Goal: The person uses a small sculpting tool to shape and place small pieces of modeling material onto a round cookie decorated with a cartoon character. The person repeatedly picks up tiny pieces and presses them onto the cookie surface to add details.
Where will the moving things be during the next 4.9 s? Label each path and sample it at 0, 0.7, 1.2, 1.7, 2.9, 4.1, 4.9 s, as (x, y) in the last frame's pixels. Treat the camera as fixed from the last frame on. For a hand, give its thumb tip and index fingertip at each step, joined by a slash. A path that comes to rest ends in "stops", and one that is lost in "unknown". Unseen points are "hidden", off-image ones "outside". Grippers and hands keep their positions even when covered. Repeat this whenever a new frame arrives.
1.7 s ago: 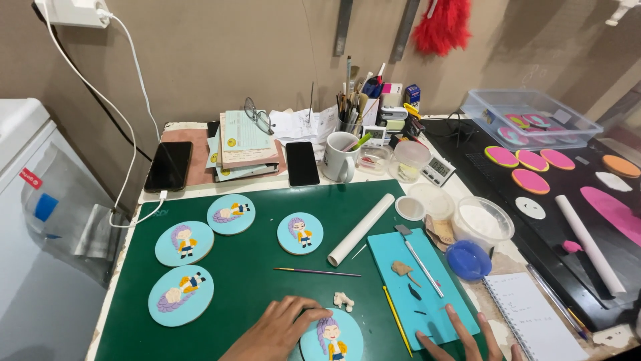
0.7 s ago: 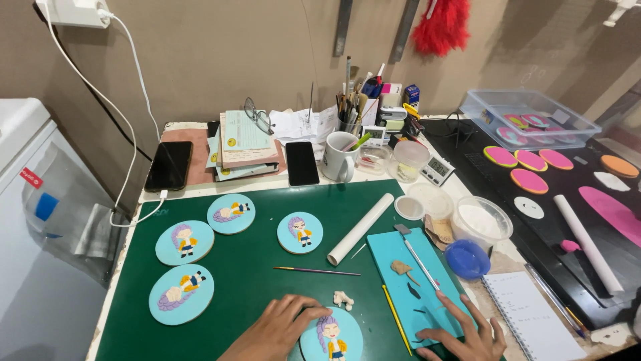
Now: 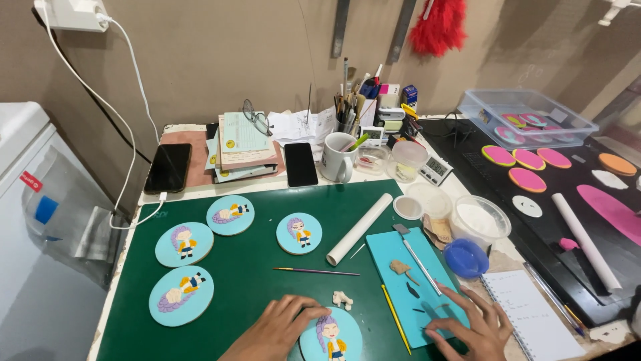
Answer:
thin black fondant strand: (419, 310) (420, 320) (411, 324) (416, 326) (418, 324) (409, 318) (414, 315)
right hand: (427, 328)/(429, 333) outside/(419, 313) outside/(409, 320) (432, 341)/(425, 311) outside/(418, 319) (413, 345)/(407, 310) (426, 330)/(412, 312)

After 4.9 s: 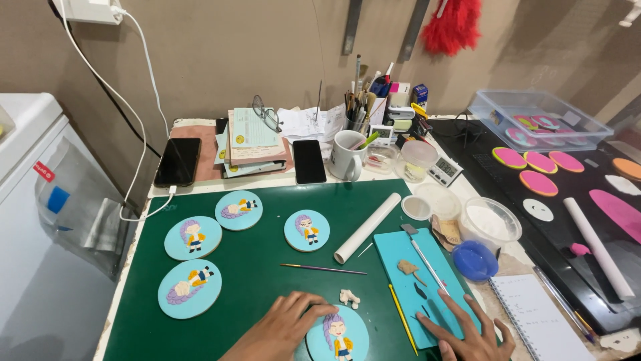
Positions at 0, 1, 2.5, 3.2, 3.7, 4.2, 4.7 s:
thin black fondant strand: (420, 316) (428, 319) (423, 329) (424, 326) (421, 316) (427, 331) (425, 325)
right hand: (432, 330)/(418, 313) (432, 340)/(427, 313) (430, 347)/(416, 318) (443, 341)/(433, 311) (429, 339)/(420, 308) (442, 343)/(419, 325) (423, 264)/(431, 265)

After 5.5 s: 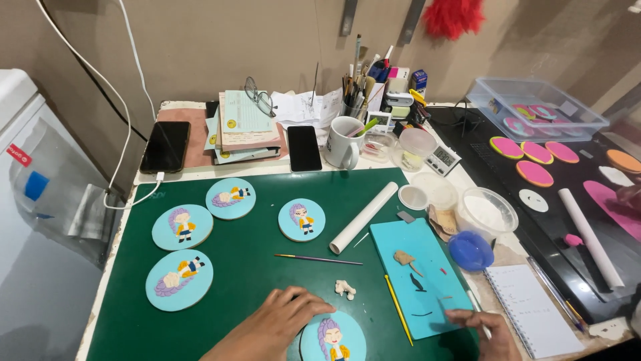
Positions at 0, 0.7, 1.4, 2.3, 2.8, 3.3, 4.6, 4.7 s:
silver craft knife: (479, 314) (440, 343) (439, 349) (435, 333) (464, 336) (457, 334) (448, 339) (448, 339)
right hand: (468, 346)/(467, 322) (432, 333)/(423, 331) (431, 333)/(429, 347) (426, 333)/(425, 352) (433, 320)/(449, 338) (457, 327)/(448, 327) unknown

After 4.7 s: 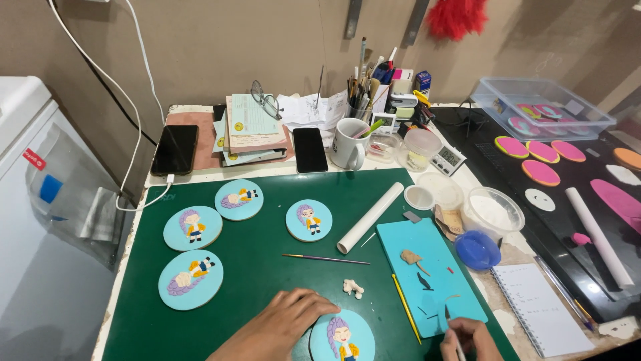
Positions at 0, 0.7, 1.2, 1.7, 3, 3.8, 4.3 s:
silver craft knife: (455, 338) (438, 319) (370, 333) (379, 326) (378, 349) (428, 338) (418, 327)
left hand: outside/(340, 313) outside/(343, 313) outside/(340, 322) (336, 359)/(342, 340) outside/(345, 341) (336, 351)/(347, 340) (332, 346)/(346, 336)
right hand: (443, 330)/(446, 325) (416, 317)/(427, 321) (347, 332)/(370, 344) (358, 335)/(366, 333) (365, 341)/(367, 344) (396, 323)/(388, 321) (386, 327)/(379, 322)

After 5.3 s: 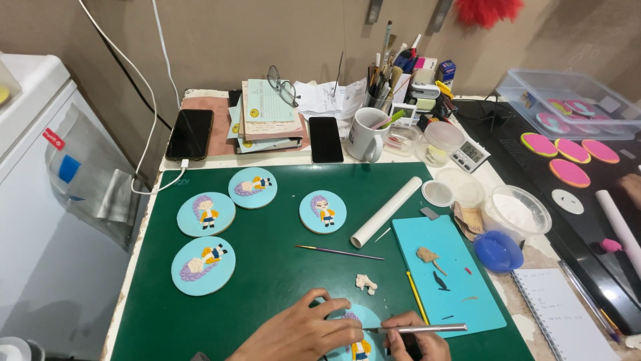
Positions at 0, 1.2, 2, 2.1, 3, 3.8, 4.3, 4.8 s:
right hand: (386, 329)/(380, 330) (386, 328)/(381, 328) (387, 327)/(381, 329) (386, 328)/(380, 329) (392, 326)/(384, 325) (389, 326)/(382, 325) (394, 326)/(386, 326) (399, 325)/(391, 326)

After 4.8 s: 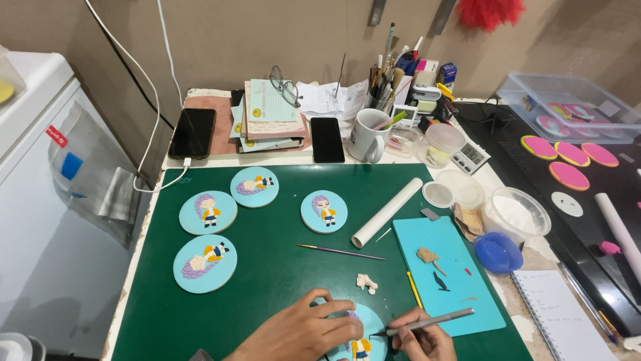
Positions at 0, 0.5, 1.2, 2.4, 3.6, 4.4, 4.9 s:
silver craft knife: (427, 322) (428, 322) (428, 321) (429, 321) (409, 340) stops
left hand: (346, 348)/(355, 337) (348, 350)/(356, 336) (350, 353)/(353, 337) (350, 343)/(355, 335) (333, 326)/(330, 326) (345, 338)/(342, 330) (349, 348)/(343, 335)
right hand: (399, 326)/(392, 326) (401, 324)/(393, 325) (401, 323)/(394, 324) (402, 321)/(394, 324) (378, 334)/(373, 323) stops

